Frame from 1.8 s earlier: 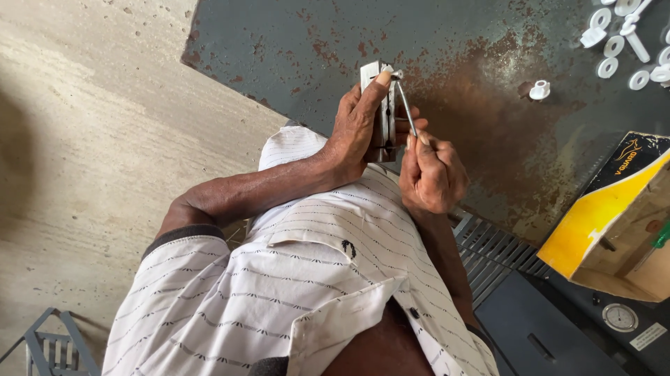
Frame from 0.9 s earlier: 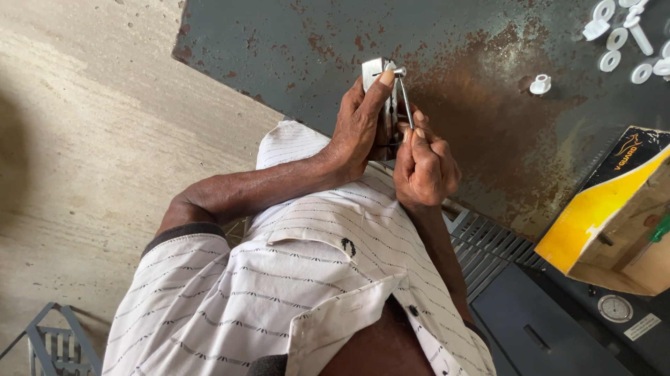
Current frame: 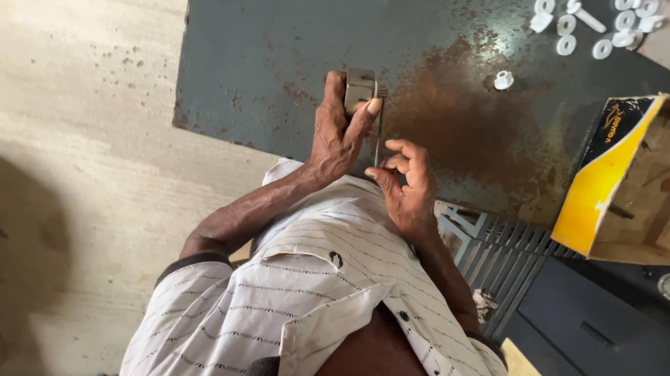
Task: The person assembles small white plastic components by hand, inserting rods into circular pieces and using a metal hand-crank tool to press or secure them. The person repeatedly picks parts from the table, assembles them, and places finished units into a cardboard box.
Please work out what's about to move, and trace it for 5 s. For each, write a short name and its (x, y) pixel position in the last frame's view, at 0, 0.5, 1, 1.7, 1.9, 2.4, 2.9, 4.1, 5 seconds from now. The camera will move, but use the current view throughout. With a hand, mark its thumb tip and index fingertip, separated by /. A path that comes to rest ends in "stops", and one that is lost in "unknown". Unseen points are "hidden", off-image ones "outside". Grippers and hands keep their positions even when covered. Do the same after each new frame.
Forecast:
slotted metal clamp block: (360, 102) (424, 137) (443, 0) (454, 67) (447, 39) (451, 74) (435, 69) (397, 103) (383, 105)
L-shaped metal crank rod: (378, 141) (397, 116) (420, 84) (544, 44) (547, 50) (556, 67) (445, 106) (406, 155) (408, 142)
threaded metal pin: (383, 92) (423, 60) (474, 19) (479, 88) (495, 54) (484, 100) hidden (434, 107) (420, 112)
left hand: (378, 101)/(360, 91) (436, 149)/(417, 107) (477, 22)/outside (489, 73)/(472, 53) (485, 48)/(466, 37) (476, 65)/(455, 63) (451, 78)/(437, 63) (431, 95)/(415, 92) (405, 85)/(397, 89)
right hand: (370, 170)/(387, 148) (407, 127)/(408, 121) (420, 126)/(412, 124) (541, 67)/(526, 71) (488, 109)/(478, 111) (530, 98)/(548, 79) (467, 119)/(459, 124) (430, 174)/(432, 172) (429, 154)/(430, 155)

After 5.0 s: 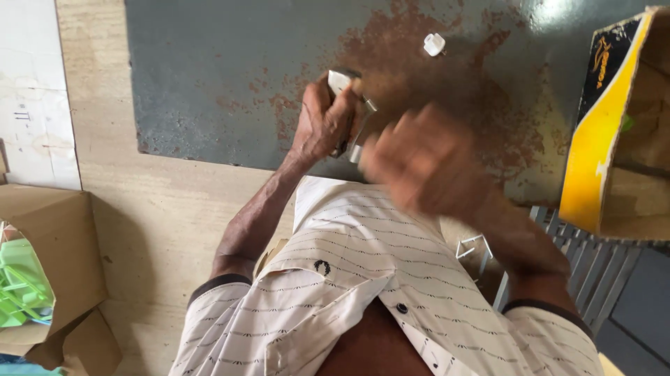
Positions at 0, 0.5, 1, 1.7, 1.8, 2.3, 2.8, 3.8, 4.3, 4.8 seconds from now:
slotted metal clamp block: (341, 107) (291, 103) (359, 123) (359, 114) (360, 118) (364, 123) (365, 126) (351, 134) (356, 141) (346, 131)
L-shaped metal crank rod: (358, 136) (370, 124) (390, 124) (390, 124) (390, 124) (390, 124) (390, 124) (390, 124) (390, 124) (408, 118)
white plastic nut: hidden hidden (373, 97) (370, 85) (371, 87) (374, 96) (383, 111) hidden hidden hidden
white plastic nut: (433, 45) (433, 45) (433, 45) (433, 45) (433, 45) (433, 45) (433, 45) (383, 112) (372, 113) (354, 100)
threaded metal pin: (370, 104) (375, 75) (469, 74) (626, 73) hidden hidden hidden hidden hidden hidden
left hand: (352, 83)/(354, 88) (290, 65)/(297, 81) (364, 90)/(377, 107) (362, 74)/(375, 108) (361, 75)/(374, 108) (363, 82)/(375, 103) (365, 102)/(374, 100) (345, 98)/(369, 116) (351, 107)/(373, 127) (331, 93)/(357, 118)
right hand: (379, 142)/(381, 142) (393, 143)/(394, 132) (384, 94)/(380, 78) (609, 89)/(625, 62) outside outside (394, 120)/(399, 111) (388, 126)/(396, 96) (374, 123)/(372, 113) (407, 138)/(415, 136)

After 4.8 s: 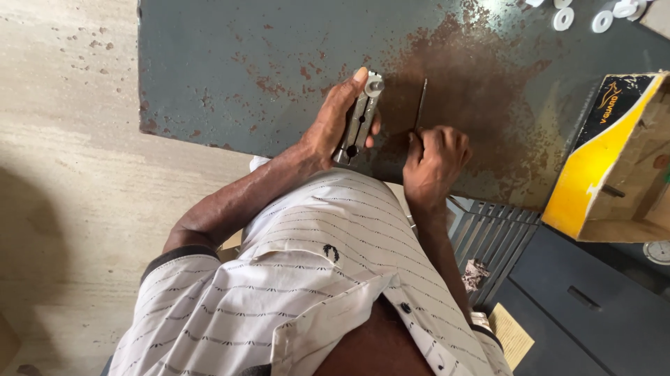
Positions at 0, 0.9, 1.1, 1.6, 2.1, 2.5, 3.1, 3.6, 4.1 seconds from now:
slotted metal clamp block: (358, 118) (355, 122) (358, 122) (360, 123) (358, 121) (383, 115) (429, 144) (437, 36) (446, 56)
L-shaped metal crank rod: (418, 117) (400, 116) (396, 117) (394, 116) (389, 132) (410, 123) (442, 108) hidden hidden
white plastic nut: (374, 87) (367, 85) (371, 83) (372, 83) (378, 89) (403, 106) hidden hidden hidden
threaded metal pin: (376, 86) (368, 78) (370, 77) (374, 77) (382, 84) (397, 75) (424, 59) (451, 44) (468, 70)
left hand: (354, 74)/(370, 106) (353, 74)/(379, 108) (355, 75)/(381, 110) (356, 73)/(381, 106) (366, 78)/(364, 88) (398, 102)/(394, 105) (424, 158)/(425, 118) (460, 47)/(441, 14) (459, 63)/(455, 22)
right hand: (412, 136)/(420, 135) (413, 132)/(416, 131) (400, 128)/(406, 125) (396, 127)/(403, 120) (386, 161)/(393, 124) (389, 154)/(394, 141) (452, 91)/(447, 95) (431, 83)/(421, 77) (491, 65)/(479, 64)

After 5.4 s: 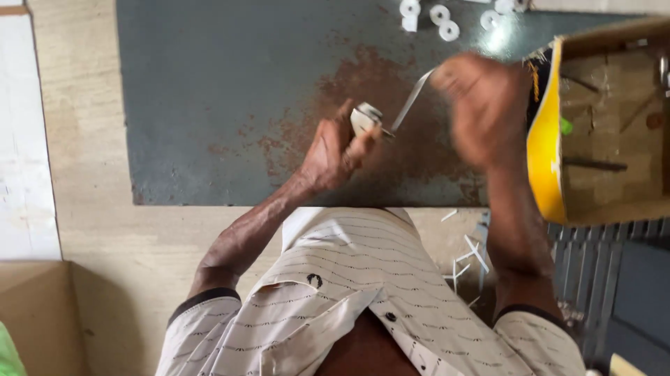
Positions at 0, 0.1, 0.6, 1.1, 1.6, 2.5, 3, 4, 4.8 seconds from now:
slotted metal clamp block: (362, 127) (349, 117) (352, 126) (361, 134) (332, 143) (338, 157) (322, 147) (333, 170) (326, 150)
L-shaped metal crank rod: (416, 92) (351, 159) (383, 133) (411, 111) (372, 161) (386, 138) (352, 180) (341, 135) (341, 135)
white plastic nut: hidden hidden hidden hidden hidden hidden hidden (344, 158) (329, 138)
threaded metal pin: (387, 133) (373, 111) (373, 123) (380, 141) (355, 136) (363, 159) (347, 144) (368, 139) hidden
left hand: (366, 111)/(362, 108) (364, 108)/(360, 110) (362, 120)/(348, 101) (363, 129)/(354, 119) (340, 128)/(336, 129) (348, 147)/(340, 147) (336, 142)/(324, 138) (338, 152)/(337, 157) (324, 135)/(326, 139)
right hand: (423, 100)/(423, 111) (385, 152)/(388, 156) (391, 145)/(397, 153) (426, 128)/(432, 135) (399, 177)/(400, 179) (417, 148)/(416, 148) (395, 185)/(390, 186) (360, 138)/(363, 132) (613, 115)/(628, 108)

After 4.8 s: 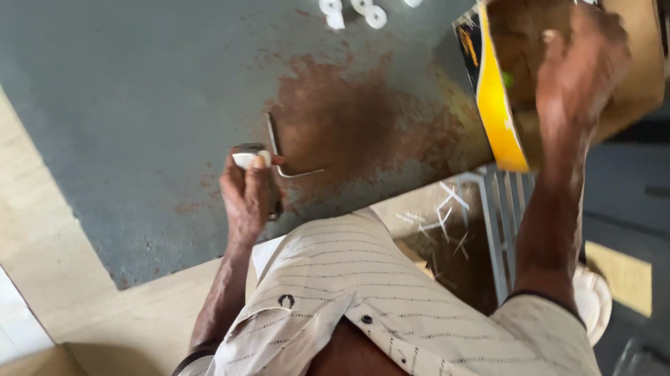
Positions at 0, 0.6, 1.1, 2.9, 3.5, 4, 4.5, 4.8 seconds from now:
slotted metal clamp block: (260, 180) (282, 181) (254, 188) (250, 174) stops
white plastic nut: (264, 159) (308, 158) hidden outside stops
left hand: (257, 157)/(264, 156) (276, 162)/(270, 152) (216, 163)/(210, 172) (129, 114)/(106, 110) unknown
right hand: (536, 41)/(548, 30) (321, 161)/(318, 152) (343, 107)/(365, 75) (368, 139)/(381, 121) (366, 138)/(381, 119) (377, 135)/(396, 112) (409, 164)/(414, 138) (487, 66)/(504, 35)

